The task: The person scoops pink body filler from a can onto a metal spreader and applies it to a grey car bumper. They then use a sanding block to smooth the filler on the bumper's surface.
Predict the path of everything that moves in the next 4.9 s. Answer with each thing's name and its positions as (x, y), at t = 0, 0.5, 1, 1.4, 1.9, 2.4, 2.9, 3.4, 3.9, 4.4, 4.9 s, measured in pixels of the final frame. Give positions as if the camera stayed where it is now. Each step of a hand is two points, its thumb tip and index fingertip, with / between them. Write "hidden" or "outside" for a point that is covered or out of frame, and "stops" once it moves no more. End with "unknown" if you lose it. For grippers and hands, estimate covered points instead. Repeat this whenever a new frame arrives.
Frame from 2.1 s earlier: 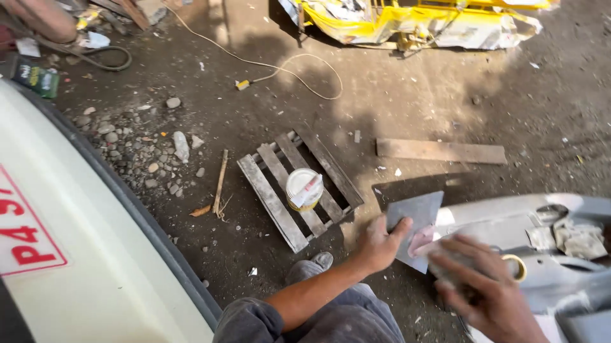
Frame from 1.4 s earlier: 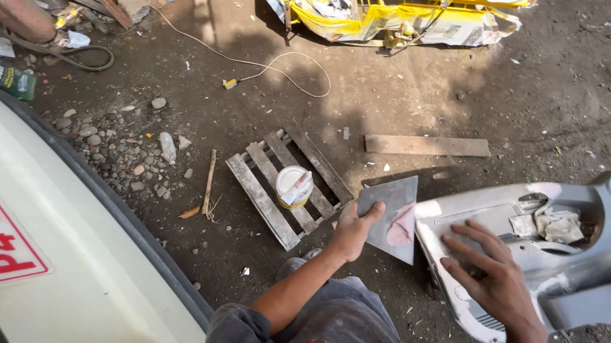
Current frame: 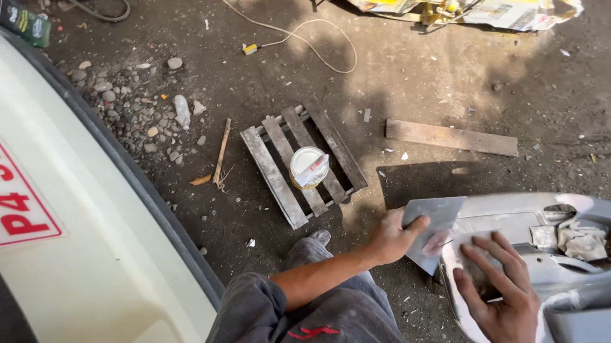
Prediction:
large metal spreader with pink filler blob: (431, 229) (443, 226) (461, 225) (464, 223) (449, 227) (445, 216) (452, 223) (436, 213) (457, 236) (473, 283) outside
small metal spreader: (483, 267) (466, 260) (470, 254) (471, 277) (478, 282) (503, 257) (462, 252) (457, 265) (453, 273) (518, 341) outside
left hand: (427, 220)/(427, 219) (435, 214)/(439, 215) (453, 224)/(452, 222) (459, 223)/(456, 220) (449, 214)/(453, 217) (444, 204)/(447, 199) (449, 218)/(448, 222) (431, 196)/(435, 197) (455, 233)/(453, 232) (472, 264)/(476, 264) outside
right hand: (449, 278)/(453, 253) (446, 272)/(452, 250) (443, 268)/(453, 243) (442, 296)/(451, 270) (465, 285)/(510, 265) (469, 268)/(489, 248) (438, 274)/(448, 250) (439, 274)/(447, 252) (432, 295)/(437, 268) outside/(498, 335) outside

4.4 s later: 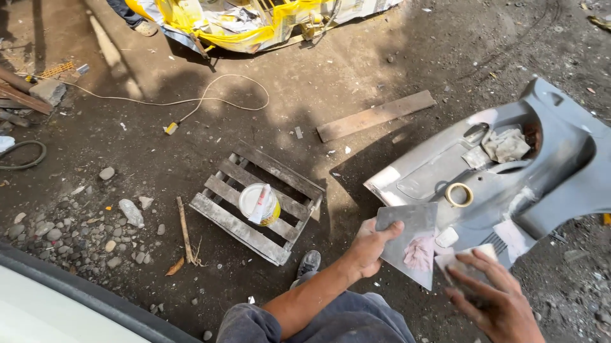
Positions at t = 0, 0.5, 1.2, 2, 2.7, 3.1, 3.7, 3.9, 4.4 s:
large metal spreader with pink filler blob: (410, 240) (502, 287) outside (510, 324) (465, 263) (458, 257) (448, 253) (450, 251) (448, 256)
small metal spreader: (468, 271) (515, 337) outside outside (540, 321) (518, 302) (497, 277) (493, 276) (495, 281)
left hand: (400, 224)/(406, 222) (503, 294)/(497, 279) outside (507, 306)/(499, 306) (468, 250)/(459, 254) (458, 250)/(455, 254) (446, 247)/(444, 249) (449, 246)/(446, 248) (448, 250)/(443, 254)
right hand: (452, 297)/(451, 275) outside/(499, 337) outside outside (563, 340)/(546, 323) (535, 314)/(521, 302) (483, 280)/(489, 271) (480, 279)/(485, 270) (484, 289)/(487, 277)

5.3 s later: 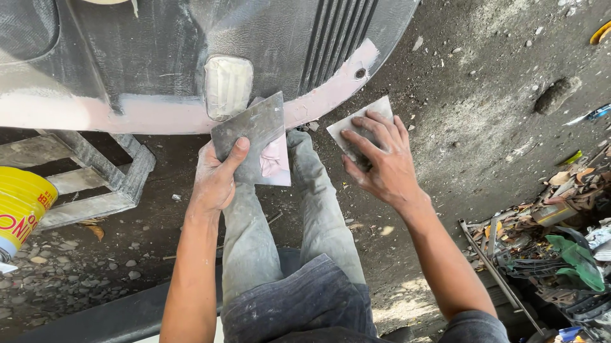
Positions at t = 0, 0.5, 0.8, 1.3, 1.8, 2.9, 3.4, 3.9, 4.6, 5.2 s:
large metal spreader with pink filler blob: (255, 143) (255, 143) (254, 142) (253, 141) (266, 157) (198, 121) stops
small metal spreader: (363, 131) (365, 73) (364, 76) (372, 72) (360, 182) (339, 118) (329, 101) (339, 131) (304, 116) (298, 139)
left hand: (243, 142)/(251, 128) (243, 144)/(252, 130) (243, 145)/(252, 130) (243, 144)/(252, 127) (262, 161)/(265, 131) (184, 128)/(189, 112) (179, 125)/(187, 108) stops
right hand: (343, 161)/(343, 134) (349, 118)/(342, 93) (352, 118)/(343, 92) (358, 114)/(351, 87) (356, 224)/(354, 196) (319, 151)/(318, 125) (309, 134)/(308, 105) (325, 159)/(324, 134) (284, 143)/(286, 119) (277, 161)/(281, 134)

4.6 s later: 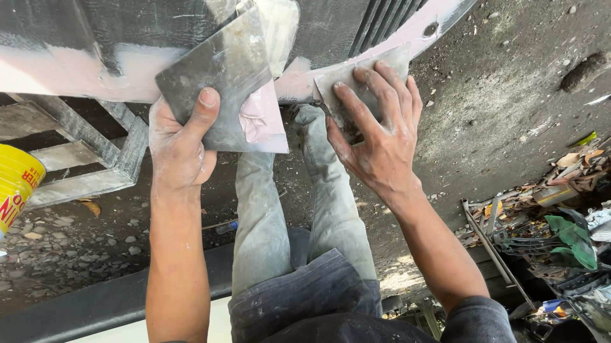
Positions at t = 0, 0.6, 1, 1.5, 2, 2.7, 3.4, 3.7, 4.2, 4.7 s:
large metal spreader with pink filler blob: (225, 88) (228, 93) (226, 93) (228, 94) (226, 96) (268, 208) (219, 199) (107, 51) (101, 35) (99, 34)
small metal spreader: (361, 90) (351, 118) (343, 104) (337, 104) (325, 124) (324, 229) (304, 203) (338, 136) (332, 92) (315, 127)
left hand: (207, 98)/(217, 73) (209, 100)/(216, 75) (208, 97)/(217, 74) (208, 99)/(217, 74) (206, 97)/(219, 73) (249, 211)/(260, 188) (205, 198)/(217, 191) (62, 47)/(83, 26) (64, 35)/(85, 12) (63, 29)/(83, 2)
right hand: (331, 124)/(339, 92) (321, 145)/(331, 112) (308, 126)/(321, 93) (301, 127)/(316, 91) (293, 141)/(306, 112) (319, 276)/(319, 254) (296, 247)/(279, 223) (302, 171)/(318, 135) (295, 111)/(315, 71) (286, 148)/(301, 120)

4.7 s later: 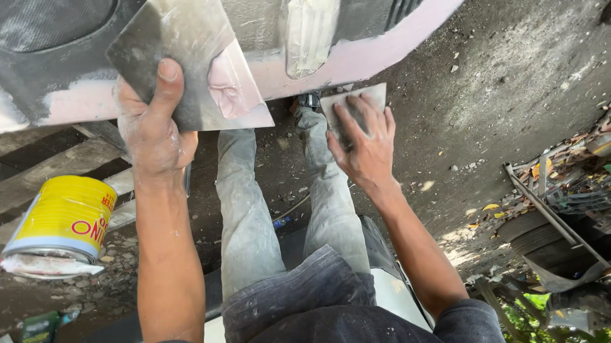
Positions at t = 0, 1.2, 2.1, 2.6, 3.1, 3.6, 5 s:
large metal spreader with pink filler blob: (189, 67) (271, 120) (255, 67) (265, 71) (257, 69) (259, 68) (255, 83)
small metal spreader: (353, 112) (422, 105) (402, 79) (401, 93) (410, 72) (419, 60) (392, 86)
left hand: (171, 69)/(173, 45) (267, 117)/(254, 93) (250, 64)/(241, 55) (261, 63)/(246, 51) (256, 67)/(239, 52) (260, 64)/(243, 51) (250, 72)/(239, 61)
right hand: (329, 137)/(340, 109) (400, 142)/(406, 117) (374, 111)/(381, 86) (375, 120)/(385, 99) (387, 111)/(394, 87) (395, 101)/(400, 75) (363, 114)/(375, 95)

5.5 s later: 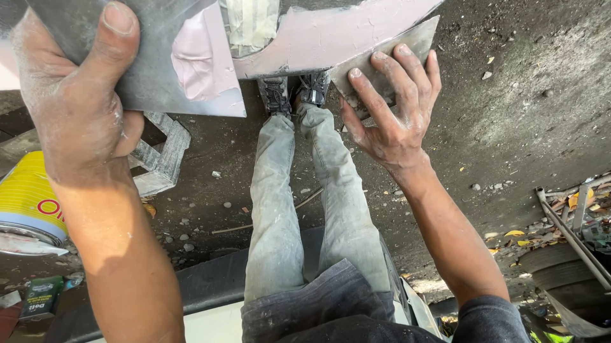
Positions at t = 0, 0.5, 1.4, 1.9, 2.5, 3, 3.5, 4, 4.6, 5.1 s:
large metal spreader with pink filler blob: (143, 48) (145, 47) (176, 37) (251, 147) hidden hidden hidden hidden outside outside
small metal spreader: (384, 67) (392, 75) (412, 116) (568, 167) outside hidden hidden hidden hidden hidden
left hand: (118, 19)/(120, 16) (122, 24)/(121, 16) (136, 22)/(104, 3) (203, 170)/(219, 91) unknown
right hand: (345, 102)/(353, 77) (351, 112)/(363, 87) (388, 150)/(395, 118) unknown

